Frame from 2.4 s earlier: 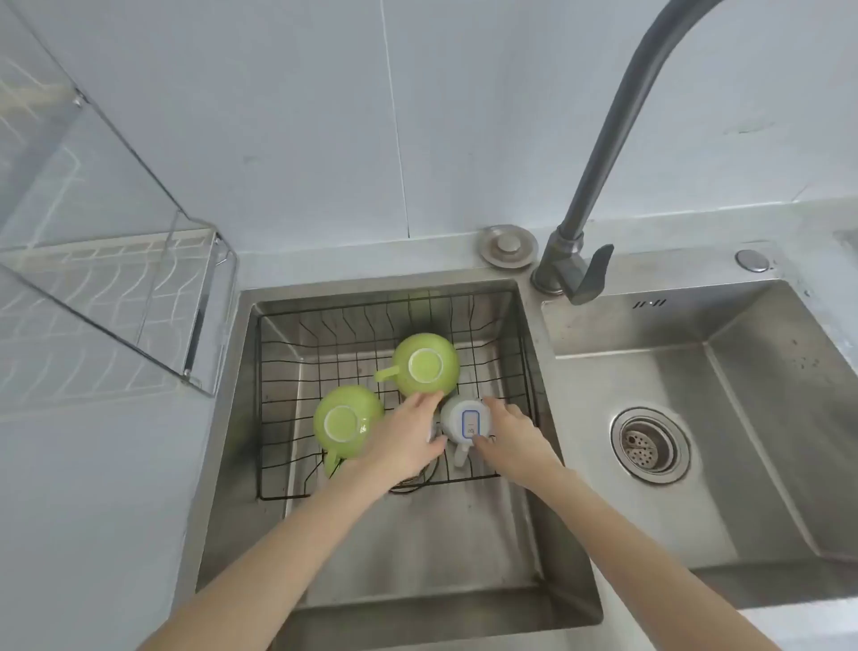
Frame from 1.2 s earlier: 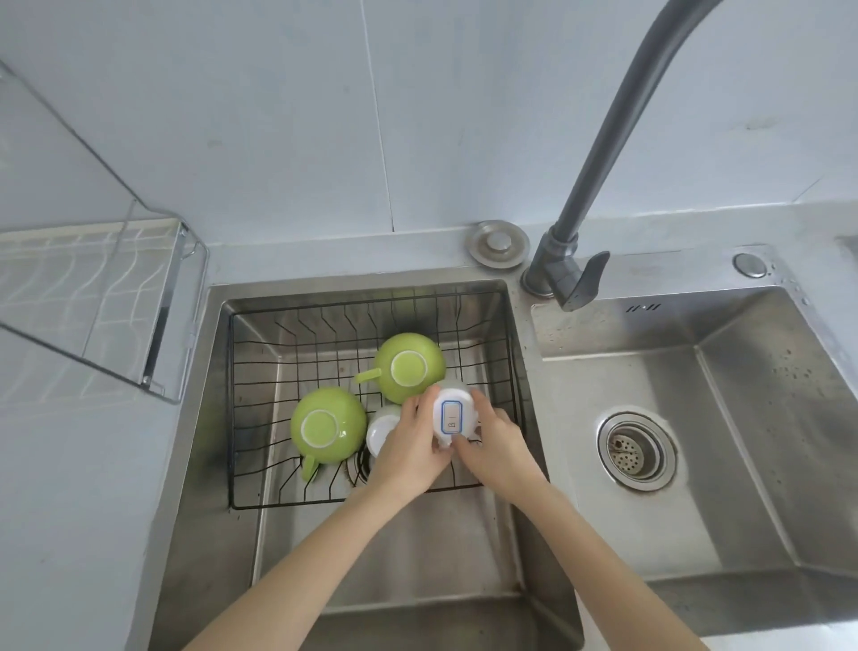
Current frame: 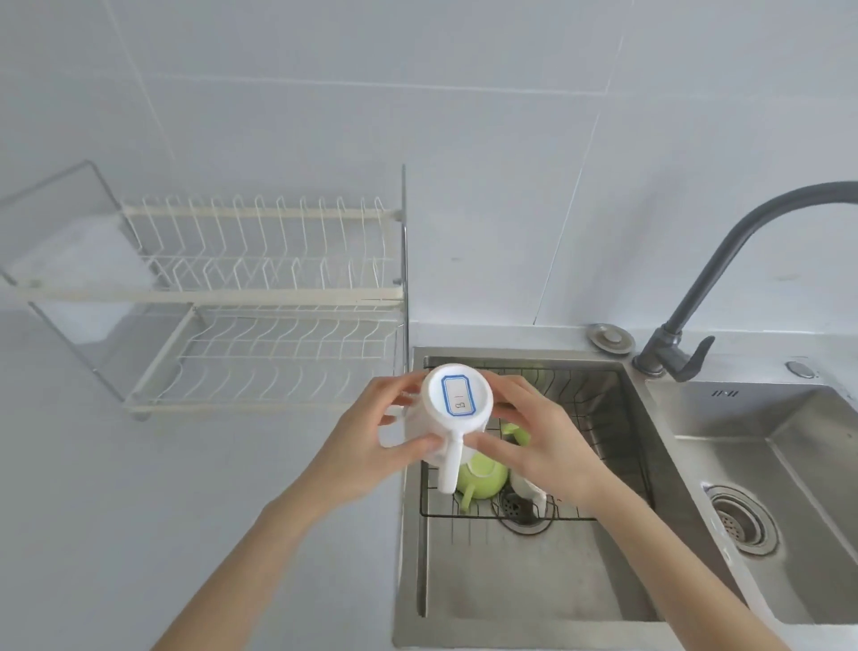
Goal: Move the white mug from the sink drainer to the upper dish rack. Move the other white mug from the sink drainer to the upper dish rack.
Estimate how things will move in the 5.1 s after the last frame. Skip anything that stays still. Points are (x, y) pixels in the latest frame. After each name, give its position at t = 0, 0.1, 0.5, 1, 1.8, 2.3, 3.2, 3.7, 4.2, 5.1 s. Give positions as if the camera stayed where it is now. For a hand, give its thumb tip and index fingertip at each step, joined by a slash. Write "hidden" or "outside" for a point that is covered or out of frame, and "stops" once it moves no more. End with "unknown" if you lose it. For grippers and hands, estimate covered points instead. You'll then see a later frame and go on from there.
white mug with blue-bordered sticker: (449, 416) (421, 402) (320, 326) (317, 179) (344, 252) stops
left hand: (446, 444)/(438, 372) (411, 431)/(408, 359) (292, 352)/(296, 283) (303, 193)/(302, 149) (330, 256)/(334, 236) (314, 178)/(313, 135) (534, 285)/(532, 219) (553, 373)/(541, 322) (536, 435)/(530, 397) (535, 486)/(519, 451)
right hand: (462, 438)/(459, 375) (431, 421)/(427, 358) (332, 341)/(335, 265) (315, 183)/(314, 115) (340, 248)/(342, 213) (358, 203)/(348, 153) (583, 293)/(576, 230) (605, 377)/(594, 333) (580, 445)/(568, 409) (554, 472)/(546, 455)

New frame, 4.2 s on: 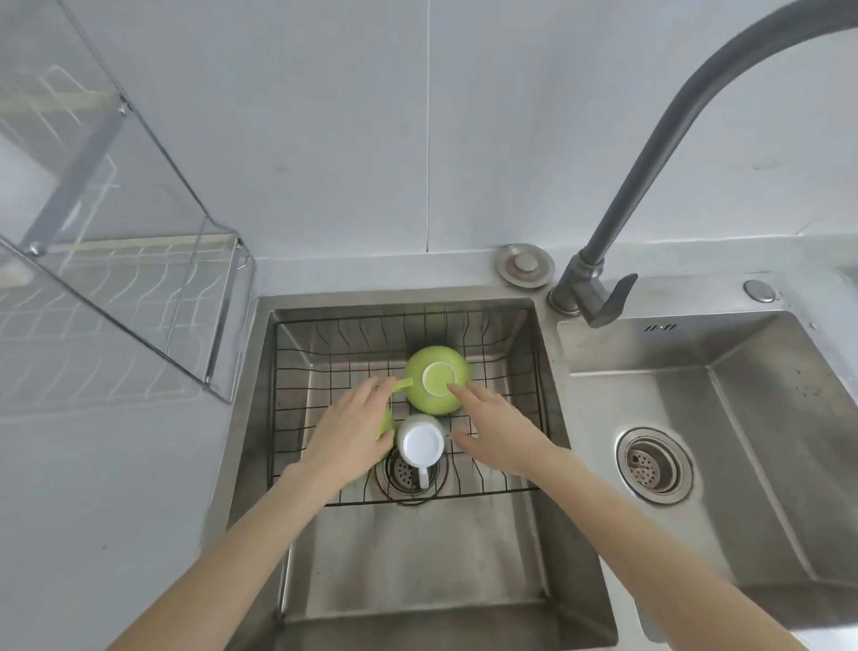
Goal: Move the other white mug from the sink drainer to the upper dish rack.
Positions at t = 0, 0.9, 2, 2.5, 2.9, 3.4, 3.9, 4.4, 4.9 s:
plain white mug: (421, 442) (421, 441) (388, 457) (183, 478) outside outside outside outside outside
left hand: (394, 423)/(395, 368) (416, 463)/(405, 417) (383, 501)/(371, 424) (114, 578)/(89, 455) outside outside outside outside outside
right hand: (451, 430)/(447, 378) (438, 445)/(438, 419) (393, 494)/(394, 422) (200, 512)/(208, 401) outside outside outside outside outside

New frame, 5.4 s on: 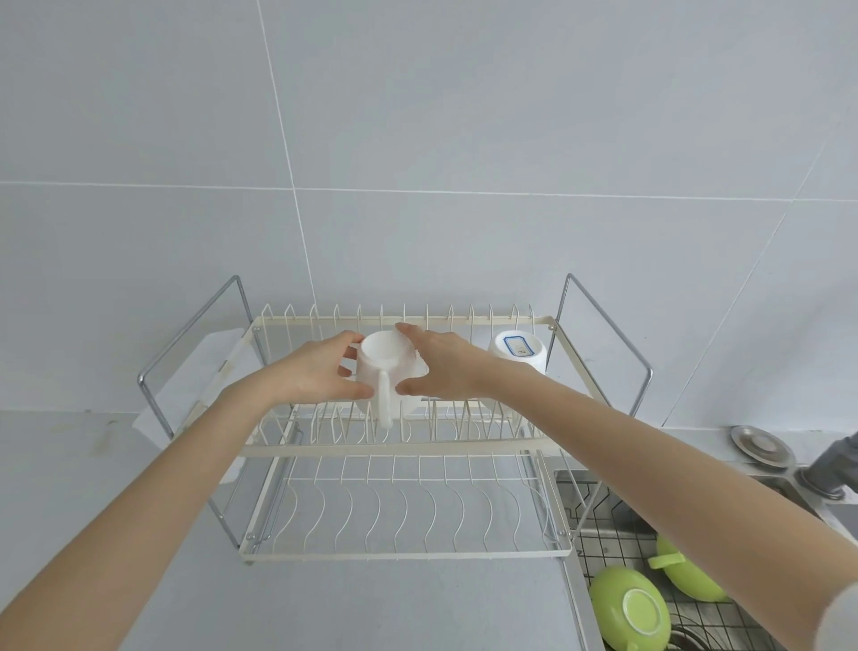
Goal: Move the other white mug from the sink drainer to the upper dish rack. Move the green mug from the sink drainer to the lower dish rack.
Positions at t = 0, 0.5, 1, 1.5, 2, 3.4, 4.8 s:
round green mug: (694, 566) (694, 566) (694, 566) (694, 566) (694, 566) (702, 553) (770, 596)
left hand: (376, 390)/(371, 339) (431, 338)/(418, 265) (643, 374)/(626, 282) (789, 451)/(766, 366) (804, 493)/(767, 421) (702, 549)/(662, 520) (761, 589)/(703, 570)
right hand: (398, 383)/(397, 319) (480, 365)/(465, 291) (715, 399)/(696, 308) (851, 461)/(815, 380) (841, 500)/(798, 431) (717, 558)/(715, 538) (781, 646)/(756, 537)

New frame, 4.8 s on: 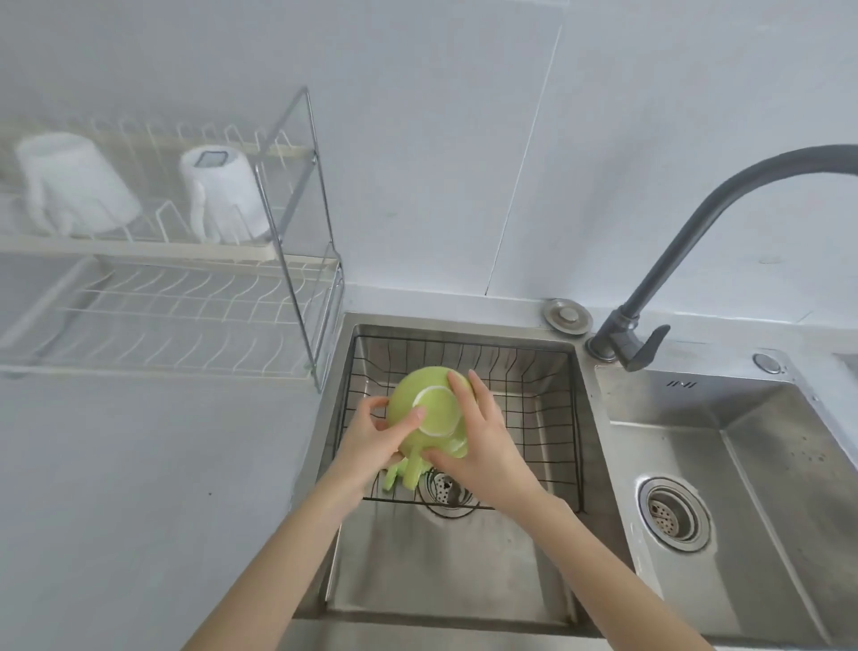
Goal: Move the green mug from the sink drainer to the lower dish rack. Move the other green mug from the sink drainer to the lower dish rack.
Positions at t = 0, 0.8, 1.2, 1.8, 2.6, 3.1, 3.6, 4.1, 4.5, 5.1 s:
round green mug: (429, 413) (247, 428) (208, 380) (242, 329) (265, 329) (266, 331) (254, 330) stops
left hand: (424, 408)/(399, 397) (207, 470)/(199, 394) (168, 415)/(160, 350) (206, 345)/(199, 305) (236, 343)/(223, 303) (235, 347)/(222, 309) (206, 354)/(207, 312) (218, 409)/(224, 356) (301, 447)/(308, 391) (395, 454)/(394, 405)
right hand: (419, 449)/(445, 369) (217, 460)/(256, 370) (173, 402)/(206, 322) (210, 338)/(243, 282) (225, 337)/(258, 284) (225, 338)/(255, 284) (221, 358)/(256, 302) (252, 424)/(279, 358) (345, 462)/(365, 397) (427, 467)/(441, 412)

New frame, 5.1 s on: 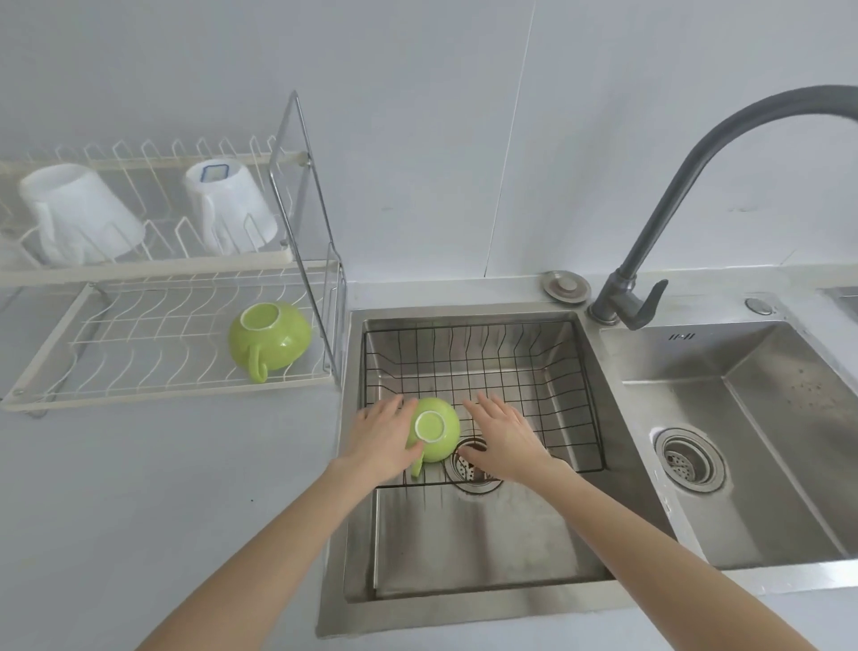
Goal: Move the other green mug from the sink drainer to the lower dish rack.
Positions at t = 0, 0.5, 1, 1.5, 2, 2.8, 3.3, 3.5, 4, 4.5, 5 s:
round green mug: (430, 430) (430, 430) (432, 430) (433, 426) (447, 418) (375, 441) (240, 433) (195, 414) (145, 362) (151, 345) (151, 345)
left hand: (426, 436)/(416, 391) (433, 424)/(420, 395) (433, 420)/(414, 398) (435, 416)/(415, 390) (438, 410)/(424, 383) (360, 486)/(332, 396) (222, 476)/(201, 387) (172, 457)/(156, 370) (119, 392)/(114, 319) (130, 369)/(127, 312) (134, 373)/(121, 314)
right hand: (457, 445)/(462, 392) (457, 441)/(461, 406) (444, 434)/(458, 424) (442, 424)/(458, 419) (459, 409)/(475, 398) (383, 426)/(404, 408) (233, 423)/(277, 393) (184, 404)/(231, 375) (143, 356)/(180, 327) (142, 354)/(181, 311) (155, 357)/(180, 313)

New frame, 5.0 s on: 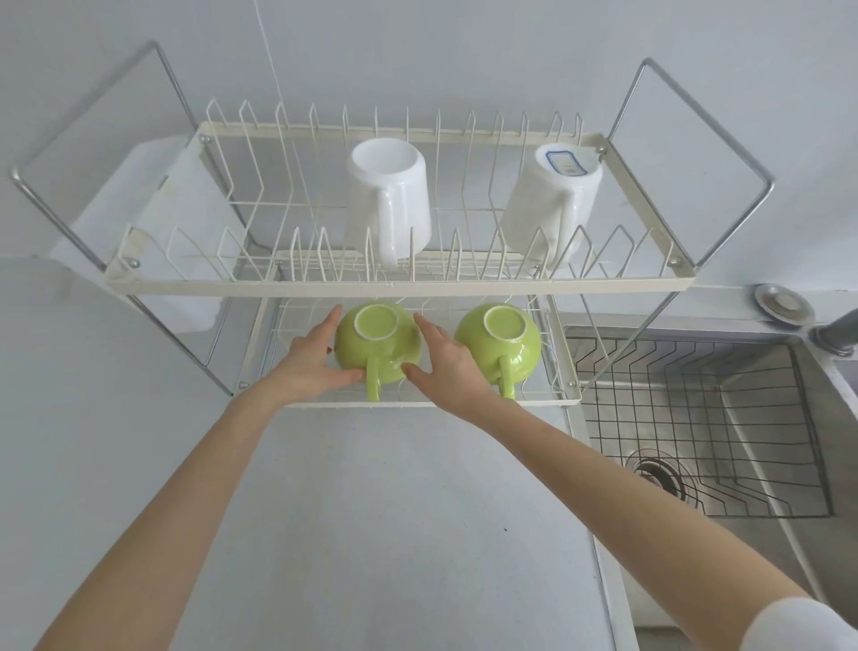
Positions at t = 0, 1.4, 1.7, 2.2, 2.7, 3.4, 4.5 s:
round green mug: (377, 342) (429, 343) (429, 343) (424, 343) (424, 343) (421, 354) (421, 354)
left hand: (367, 374)/(340, 304) (442, 355)/(408, 297) (441, 356)/(410, 297) (435, 356)/(403, 297) (435, 356)/(401, 298) (460, 385)/(436, 315) (426, 184)/(394, 103)
right hand: (405, 362)/(417, 311) (500, 363)/(512, 309) (502, 364)/(514, 312) (496, 362)/(505, 310) (495, 360)/(503, 308) (529, 410)/(533, 329) (571, 178)/(573, 91)

